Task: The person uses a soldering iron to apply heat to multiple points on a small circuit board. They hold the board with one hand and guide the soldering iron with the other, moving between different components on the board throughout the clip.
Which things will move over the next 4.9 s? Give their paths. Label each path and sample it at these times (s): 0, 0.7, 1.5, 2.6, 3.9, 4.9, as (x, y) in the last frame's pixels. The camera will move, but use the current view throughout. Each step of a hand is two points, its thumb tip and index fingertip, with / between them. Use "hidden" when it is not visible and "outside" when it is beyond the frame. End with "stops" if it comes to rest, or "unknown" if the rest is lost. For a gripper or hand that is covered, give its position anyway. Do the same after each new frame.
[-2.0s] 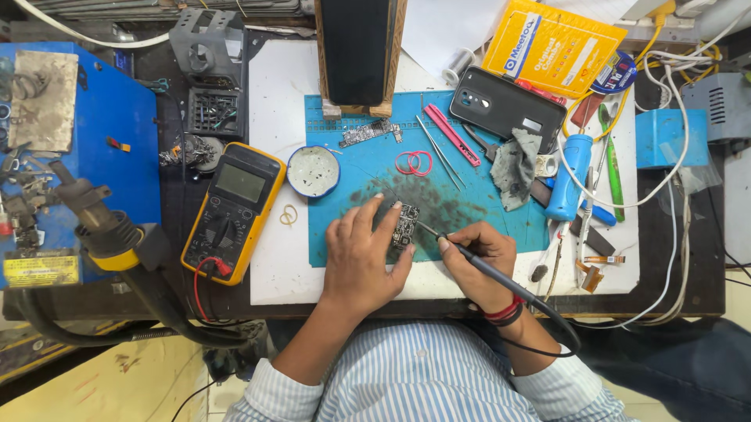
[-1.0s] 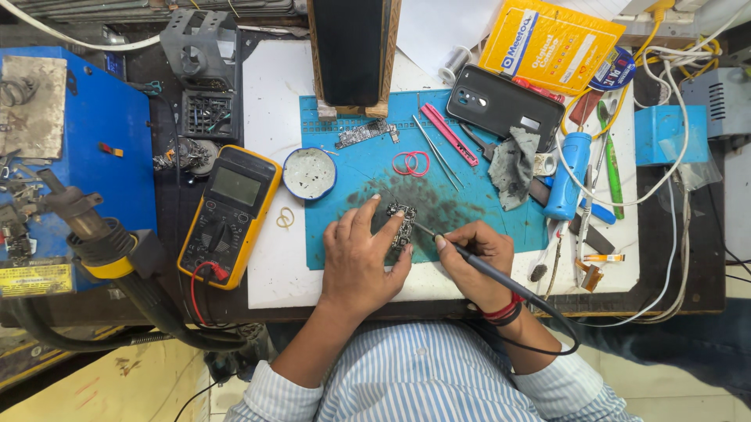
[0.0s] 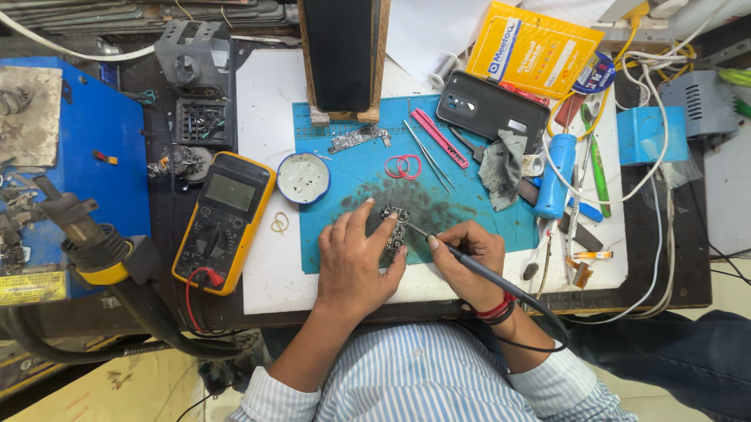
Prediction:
soldering iron with dark grey handle: (474, 266) (488, 274) (490, 292) (492, 305) (505, 339) (480, 331)
small dark circuit board: (393, 229) (407, 235) (409, 251) (410, 263) (418, 284) (397, 277)
left hand: (404, 252)/(395, 214) (414, 260)/(406, 222) (416, 276)/(407, 239) (417, 289)/(409, 250) (422, 311)/(410, 274) (400, 305)/(389, 271)
right hand: (436, 240)/(443, 240) (446, 248)/(451, 248) (448, 267)/(454, 268) (447, 280)/(453, 280) (453, 307)/(461, 308) (432, 302)/(437, 299)

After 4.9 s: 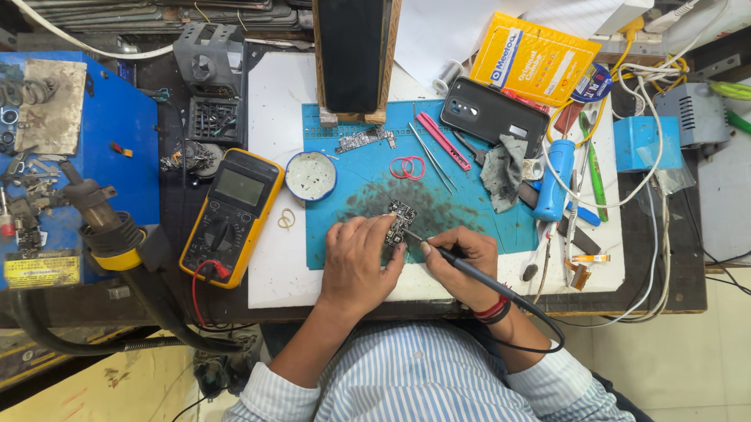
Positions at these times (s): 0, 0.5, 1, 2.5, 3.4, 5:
soldering iron with dark grey handle: (467, 270) (465, 274) (471, 275) (462, 280) (460, 282) (466, 286)
small dark circuit board: (398, 222) (396, 228) (402, 228) (392, 235) stops
left hand: (399, 247)/(391, 215) (397, 252)/(388, 221) (403, 252)/(394, 221) (393, 258)/(385, 228) (393, 259)/(384, 231) (397, 263)/(387, 234)
right hand: (427, 247)/(431, 244) (424, 251)/(429, 250) (431, 253)/(437, 253) (422, 252)/(428, 253) (422, 256)/(426, 256) (429, 260)/(435, 261)

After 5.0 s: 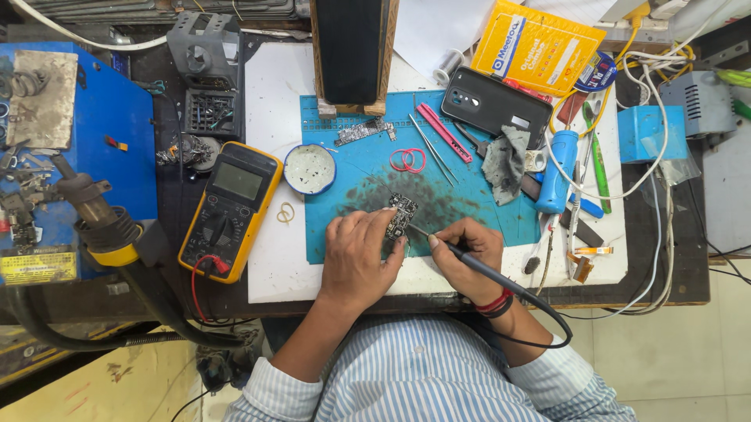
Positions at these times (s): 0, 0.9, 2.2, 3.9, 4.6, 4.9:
small dark circuit board: (399, 216) (397, 219) (395, 225) (389, 228) stops

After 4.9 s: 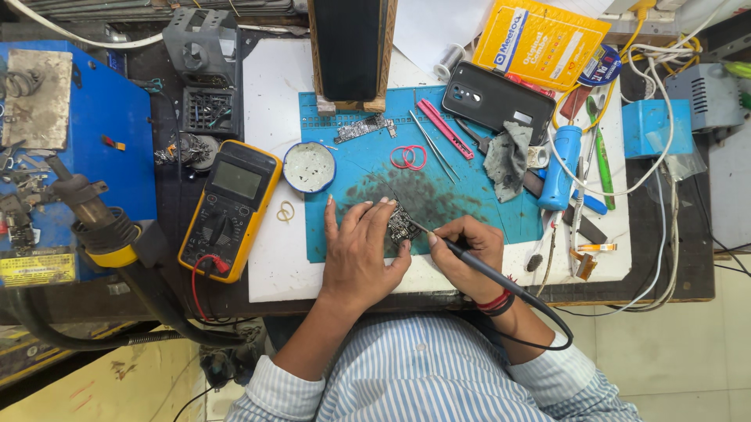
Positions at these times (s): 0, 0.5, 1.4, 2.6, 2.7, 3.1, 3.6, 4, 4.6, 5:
left hand: (405, 244)/(389, 202) (403, 244)/(390, 200) (407, 246)/(402, 202) (402, 240)/(395, 221) stops

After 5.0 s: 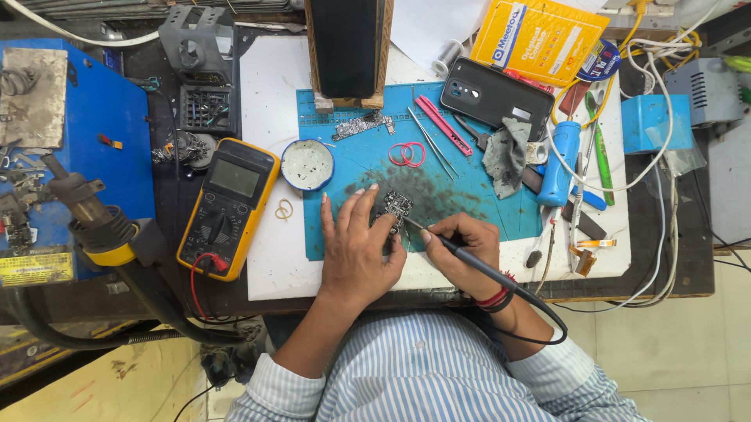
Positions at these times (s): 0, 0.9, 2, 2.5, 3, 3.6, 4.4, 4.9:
soldering iron with dark grey handle: (468, 259) (471, 264) (464, 270) (464, 273) (466, 272) (470, 262) (459, 273) (454, 273)
right hand: (427, 235)/(433, 234) (427, 239)/(433, 237) (420, 246)/(426, 244) (418, 249)/(424, 247) (420, 248)/(425, 246) (431, 240)/(437, 228) (419, 244)/(426, 241) (415, 244)/(422, 241)

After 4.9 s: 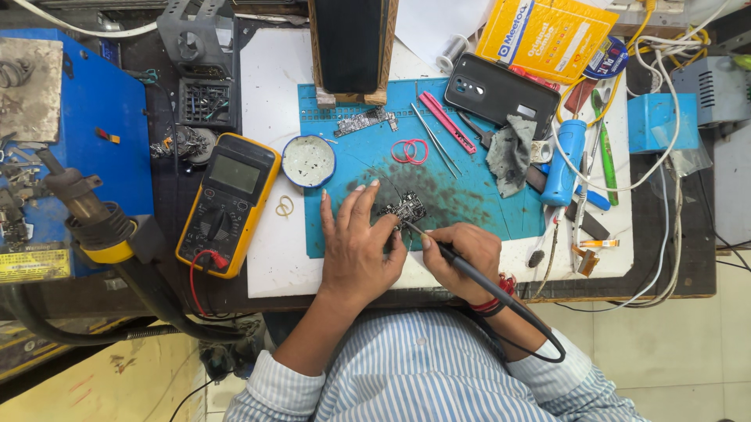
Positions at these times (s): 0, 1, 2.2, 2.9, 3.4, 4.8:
soldering iron with dark grey handle: (465, 268) (461, 272) (461, 273) (485, 289) (511, 314) (485, 311)
small dark circuit board: (404, 211) (401, 215) (402, 215) (404, 247) (410, 328) (395, 319)
left hand: (398, 236)/(393, 221) (395, 239)/(390, 224) (397, 240)/(392, 225) (397, 272)/(393, 255) (397, 350)/(390, 330) (380, 318)/(385, 301)
right hand: (425, 238)/(432, 235) (422, 242)/(429, 241) (422, 243)/(429, 241) (444, 259)/(450, 251) (466, 297)/(463, 286) (431, 320)/(435, 318)

